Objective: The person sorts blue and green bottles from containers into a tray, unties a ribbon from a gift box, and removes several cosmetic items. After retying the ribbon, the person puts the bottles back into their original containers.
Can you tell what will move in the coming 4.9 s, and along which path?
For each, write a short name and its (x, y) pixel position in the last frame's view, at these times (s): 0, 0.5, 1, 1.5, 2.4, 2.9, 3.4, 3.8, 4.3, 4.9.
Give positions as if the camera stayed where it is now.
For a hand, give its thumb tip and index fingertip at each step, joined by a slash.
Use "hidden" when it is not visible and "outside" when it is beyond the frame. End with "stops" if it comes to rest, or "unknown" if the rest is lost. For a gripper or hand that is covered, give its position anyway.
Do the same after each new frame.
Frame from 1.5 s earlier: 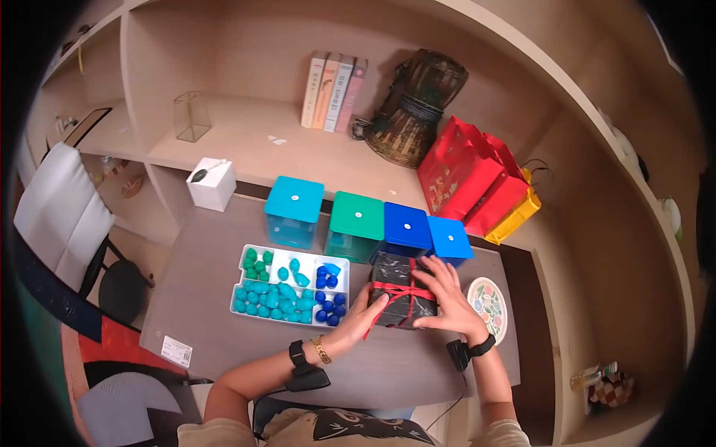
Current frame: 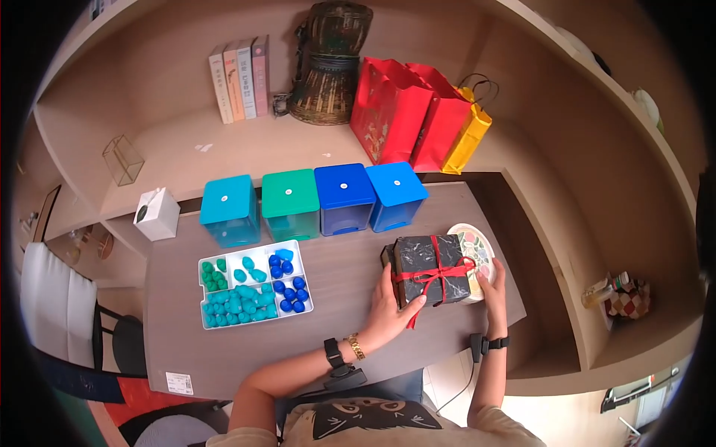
black marbled gift box with red ribbon: (432, 269) (427, 265) (397, 266) (446, 237) (483, 248) (483, 252) (479, 242) stops
black marbled gift box with red ribbon: (390, 266) (394, 270) hidden hidden (446, 247) (450, 269) stops
light blue container with clear drawer: (395, 194) (395, 194) (395, 194) (395, 194) (395, 194) (395, 194) (402, 194) (410, 221) (397, 251) (358, 270)
left hand: (422, 300)/(389, 266) (398, 263)/(387, 257) (366, 258)/(387, 262) (415, 239)/(428, 242) (465, 260)/(444, 252) (417, 297)/(413, 262) (402, 218)/(397, 169) (404, 246)/(404, 201) (393, 280)/(393, 234) (349, 324)/(323, 287)
right hand: (478, 274)/(491, 260) (467, 263)/(459, 254) (437, 272)/(437, 254) (500, 250)/(497, 227) (515, 259)/(500, 248) (536, 263)/(526, 251) (405, 324)/(406, 318) (414, 333)/(414, 329) (419, 318)/(432, 294) (383, 314)/(399, 281)

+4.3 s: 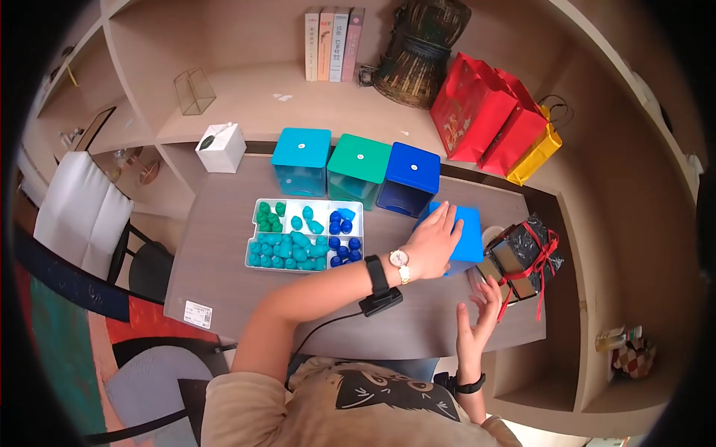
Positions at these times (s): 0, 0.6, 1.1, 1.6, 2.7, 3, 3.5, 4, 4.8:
light blue container with clear drawer: (456, 238) (418, 245) (423, 247) (424, 250) (420, 264) (418, 264) (421, 261) stops
small light blue bottle: (347, 213) (347, 213) (347, 213) (347, 213) (347, 213) (347, 213) (347, 213) (347, 213) (369, 228)
left hand: (444, 264)/(458, 221) (398, 293)/(386, 251) (395, 307)/(394, 268) (389, 302)/(389, 268) (383, 316)/(377, 305) (380, 303)/(374, 300) (376, 305)/(380, 278) (377, 320)/(384, 274) (346, 214)/(347, 215)
right hand: (463, 305)/(481, 284) (427, 295)/(450, 267) (430, 299)/(451, 271) (430, 306)/(447, 286) (431, 326)/(446, 292) (425, 320)/(445, 291) (425, 313)/(446, 290) (429, 320)/(442, 299) (454, 315)/(456, 305)

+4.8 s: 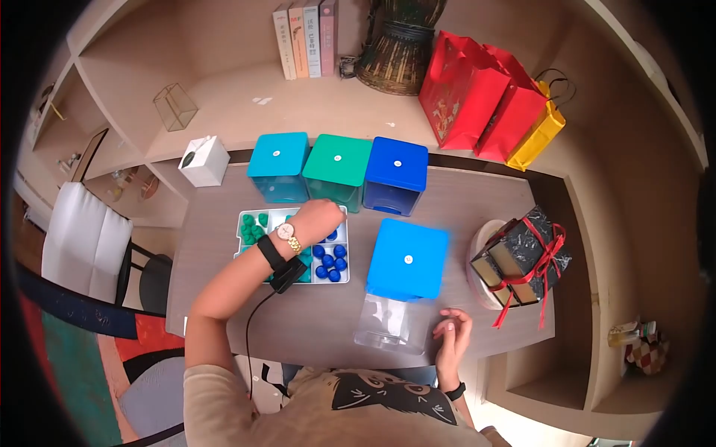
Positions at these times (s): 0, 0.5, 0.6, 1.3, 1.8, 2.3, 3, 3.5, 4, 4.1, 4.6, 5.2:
light blue container with clear drawer: (406, 266) (406, 266) (406, 266) (406, 266) (406, 266) (405, 267) (445, 259) (450, 237) (456, 200) stops
dark blue container with clear drawer: (395, 175) (395, 175) (395, 175) (395, 175) (395, 175) (395, 175) (395, 175) (396, 168) (400, 177) (400, 183) (400, 215) (400, 217)
small light blue bottle: (348, 237) (364, 255) (370, 263) (403, 304) (399, 301) (399, 301) hidden hidden hidden hidden hidden hidden
left hand: (331, 219)/(332, 220) (360, 265)/(367, 249) (375, 310)/(387, 296) (388, 325)/(398, 316) (345, 328)/(357, 267) (374, 338)/(375, 282) (417, 287)/(411, 278) (418, 246)/(415, 194) (396, 217)/(399, 174) (395, 219)/(400, 181) (386, 262)/(368, 223) (377, 266)/(364, 237)
right hand: (449, 322)/(452, 311) (432, 320)/(439, 309) (431, 320)/(438, 309) (430, 320)/(439, 308) (398, 363)/(443, 311) (397, 342)/(434, 290) (428, 313)/(453, 292) (418, 301)/(444, 267) (425, 263)/(452, 227) (420, 260)/(446, 224) (415, 260)/(431, 234) (418, 267)/(431, 231)

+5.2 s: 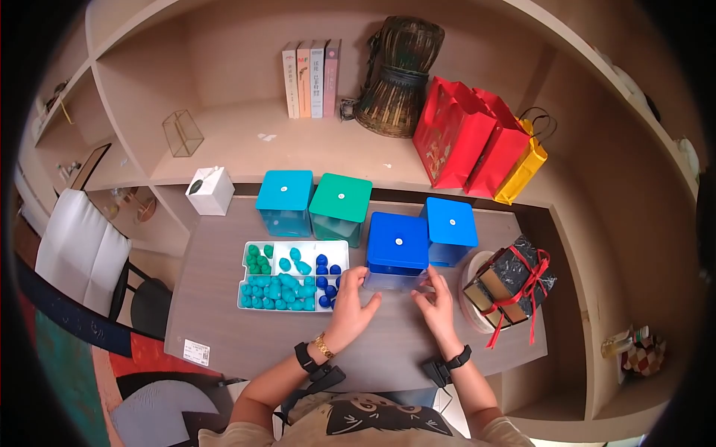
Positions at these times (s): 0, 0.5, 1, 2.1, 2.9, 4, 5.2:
small dark blue bottle: (337, 303) (337, 303) (337, 303) (337, 303) (337, 303) (327, 291) (374, 288)
left hand: (377, 294)/(366, 268) (379, 322)/(363, 283) (337, 307)/(340, 293) (330, 309)/(345, 301) (367, 353)/(363, 352) (401, 355)/(407, 359) (393, 346)/(408, 341)
right hand: (414, 295)/(426, 262) (410, 327)/(430, 281) (434, 335)/(447, 309) (430, 338)/(431, 331) (451, 324)/(449, 323) (336, 294)/(341, 287) (391, 306)/(394, 301)

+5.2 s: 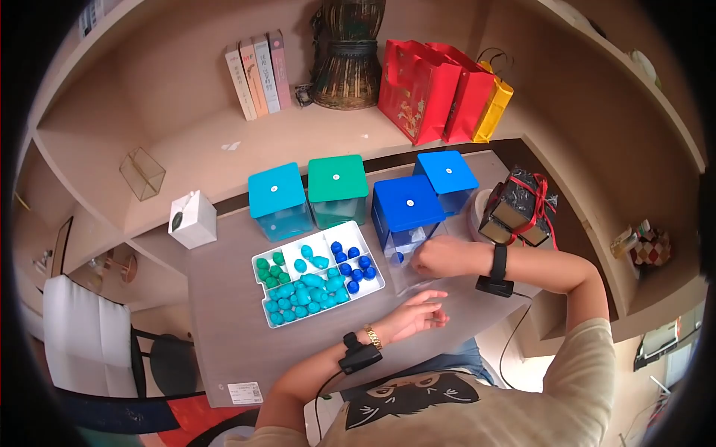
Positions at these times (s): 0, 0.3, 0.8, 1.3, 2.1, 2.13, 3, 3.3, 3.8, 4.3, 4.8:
small dark blue bottle: (354, 286) (354, 286) (354, 286) (353, 291) (415, 262) (413, 263) hidden hidden hidden hidden hidden
small dark blue bottle: (369, 273) (369, 273) (369, 273) (369, 273) (369, 273) (369, 273) (369, 273) (369, 273) (381, 265) (392, 257) (402, 249)
right hand: (421, 268)/(421, 263) (418, 269)/(404, 261) (412, 265)/(411, 261) (361, 284)/(360, 278) (426, 263)/(423, 254) (424, 264)/(421, 255) (419, 266)/(416, 263) (423, 262)/(420, 258) (384, 270)/(380, 266) (413, 244)/(411, 238) (426, 254)/(425, 252)

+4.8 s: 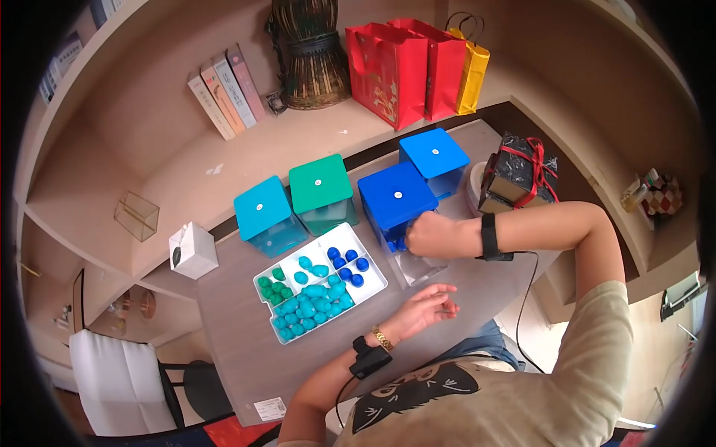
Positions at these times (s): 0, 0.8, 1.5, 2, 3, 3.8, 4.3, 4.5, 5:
small dark blue bottle: (357, 279) (357, 279) (355, 281) (358, 269) (405, 242) hidden hidden hidden hidden
small dark blue bottle: (345, 274) (345, 274) (345, 274) (345, 274) (345, 274) (345, 274) (344, 271) (343, 269) (405, 263)
right hand: (425, 243)/(425, 242) (429, 245)/(427, 242) (363, 271)/(363, 267) (368, 265)/(372, 255) (432, 242)/(432, 240) (375, 252)/(371, 249) (352, 268)/(349, 266) (354, 261)/(350, 256) (416, 261)/(412, 251)

